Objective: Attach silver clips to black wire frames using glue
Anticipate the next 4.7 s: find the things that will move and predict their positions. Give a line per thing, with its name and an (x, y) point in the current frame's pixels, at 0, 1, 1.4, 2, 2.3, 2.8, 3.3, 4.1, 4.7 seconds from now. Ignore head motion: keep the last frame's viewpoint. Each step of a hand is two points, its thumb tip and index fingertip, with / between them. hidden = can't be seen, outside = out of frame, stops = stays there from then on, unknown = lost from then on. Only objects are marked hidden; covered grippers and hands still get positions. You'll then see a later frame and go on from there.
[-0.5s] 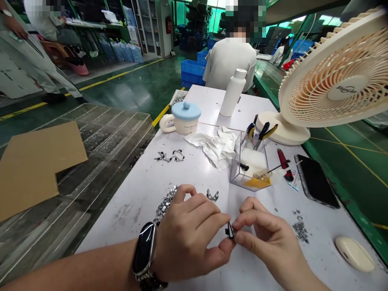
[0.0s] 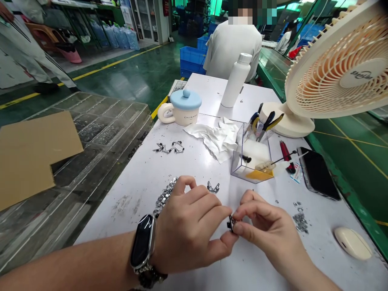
black wire frame: (231, 224) (231, 227) (231, 225) (240, 227) (246, 239) (246, 238) (244, 236) (240, 226) (244, 230)
thin black applicator stick: (283, 158) (283, 158) (283, 158) (283, 158) (275, 163) (282, 158) stops
left hand: (232, 223)/(226, 219) (238, 231)/(224, 224) (235, 226)/(227, 221) (238, 235)/(230, 223) (244, 244)/(235, 230) (245, 244)/(237, 231) (243, 240)/(235, 230) (241, 233)/(231, 220) (249, 240)/(241, 215)
right hand: (232, 223)/(234, 219) (233, 225)/(234, 225) (233, 220)/(231, 223) (301, 189)/(318, 170) (287, 166)/(287, 152) (256, 252)/(249, 234) (250, 241)/(245, 232) (252, 233)/(257, 241) (257, 236)/(264, 234)

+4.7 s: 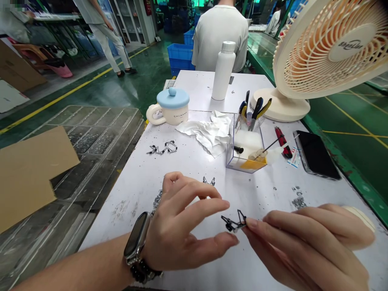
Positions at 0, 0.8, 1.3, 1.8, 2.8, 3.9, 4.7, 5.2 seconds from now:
black wire frame: (234, 221) (235, 222) (235, 223) (234, 219) (234, 218) (232, 218) (229, 207) (227, 210)
thin black applicator stick: (270, 145) (270, 145) (270, 145) (270, 145) (270, 145) (270, 145) (270, 145) (294, 146)
left hand: (237, 230)/(227, 207) (218, 220)/(226, 225) (217, 217)/(225, 224) (219, 213)/(223, 217) (216, 213)/(222, 221) (219, 210)/(226, 216) (225, 212)/(223, 200) (226, 216)/(220, 206)
right hand: (246, 225)/(253, 223) (246, 223)/(255, 232) (246, 220)/(254, 234) (245, 219)/(253, 230) (247, 221)/(254, 232) (244, 219)/(249, 228) (266, 187)/(283, 169) (310, 143)/(340, 132)

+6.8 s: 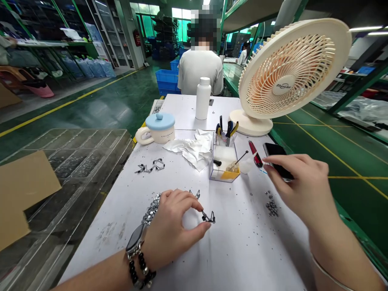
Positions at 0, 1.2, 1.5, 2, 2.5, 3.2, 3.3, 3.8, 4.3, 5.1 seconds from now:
black wire frame: (209, 217) (214, 227) (213, 226) (214, 229) stops
small silver clip: hidden (248, 206) (241, 212) (225, 223) (222, 225) (221, 223) (221, 223) (221, 224) (221, 223) hidden
left hand: (205, 222)/(201, 213) (209, 228)/(206, 221) (209, 226)/(208, 219) (209, 228)/(209, 223) (209, 230)/(209, 223) (210, 228)/(208, 223) (210, 228)/(208, 223) (210, 229)/(209, 223) (210, 228)/(208, 224) (209, 233)/(208, 221)
right hand: (266, 167)/(264, 162) (253, 209)/(253, 205) (243, 217)/(243, 213) (226, 222)/(226, 225) (225, 224)/(222, 225) (223, 224)/(222, 225) (223, 223)/(222, 225) (223, 224)/(221, 225) (223, 225)/(222, 225) (224, 239)/(225, 214)

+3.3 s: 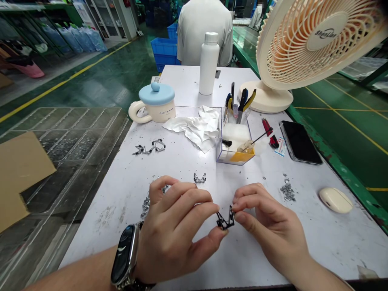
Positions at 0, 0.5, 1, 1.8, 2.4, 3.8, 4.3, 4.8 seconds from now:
black wire frame: (226, 220) (226, 221) (226, 220) (227, 222) (231, 229) (209, 217) (208, 217) (207, 214)
thin black applicator stick: (259, 137) (259, 137) (259, 137) (259, 137) (259, 137) (259, 137) (257, 134) (254, 153)
left hand: (220, 218)/(219, 212) (221, 220)/(220, 212) (220, 219)/(218, 213) (219, 224)/(218, 211) (231, 230)/(233, 222) (216, 218)/(208, 215) (213, 214)/(207, 212) (212, 211)/(208, 213)
right hand: (235, 212)/(235, 214) (235, 212)/(234, 215) (236, 214)/(235, 215) (237, 231)/(241, 202) (238, 227)/(240, 220) (283, 142)/(288, 121) (259, 136)/(261, 125) unknown

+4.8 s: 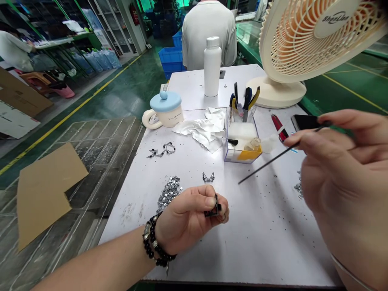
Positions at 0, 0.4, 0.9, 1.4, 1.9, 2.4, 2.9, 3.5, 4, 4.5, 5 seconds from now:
black wire frame: (213, 208) (214, 209) (215, 209) (217, 212) (222, 209) (222, 210) (221, 207) (208, 174) stops
black wire frame: (169, 149) (169, 149) (169, 149) (169, 149) (169, 149) (169, 149) (169, 149) (168, 148) (210, 174) (217, 182) (227, 204)
thin black applicator stick: (257, 150) (251, 175) (265, 163) (270, 131) stops
left hand: (216, 204)/(213, 206) (218, 204)/(213, 207) (216, 206)/(212, 207) (222, 211)/(215, 211) (224, 209)/(219, 208) (226, 213)/(219, 209) (226, 210)/(215, 209) (172, 155)/(173, 152) (202, 172)/(206, 177) (216, 184)/(216, 188) (224, 215)/(226, 190)

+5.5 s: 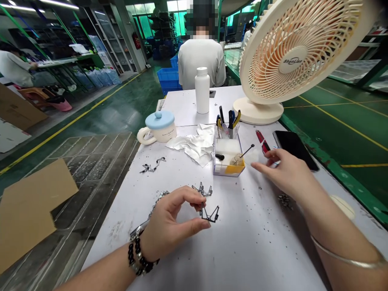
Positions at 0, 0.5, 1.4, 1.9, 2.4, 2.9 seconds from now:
black wire frame: (210, 215) (210, 217) (221, 237) (221, 236) stops
translucent white glue bottle: (252, 161) (315, 141) (261, 204) (263, 204) (265, 199) (271, 202)
left hand: (207, 223)/(205, 205) (214, 236)/(212, 213) (222, 272)/(231, 237) (223, 268)/(231, 234) (221, 269)/(229, 234) (222, 265)/(226, 232)
right hand: (252, 164)/(265, 163) (336, 133)/(322, 142) (261, 203)/(260, 204) (265, 210)/(271, 216) (273, 196)/(277, 208) (273, 205)/(267, 204)

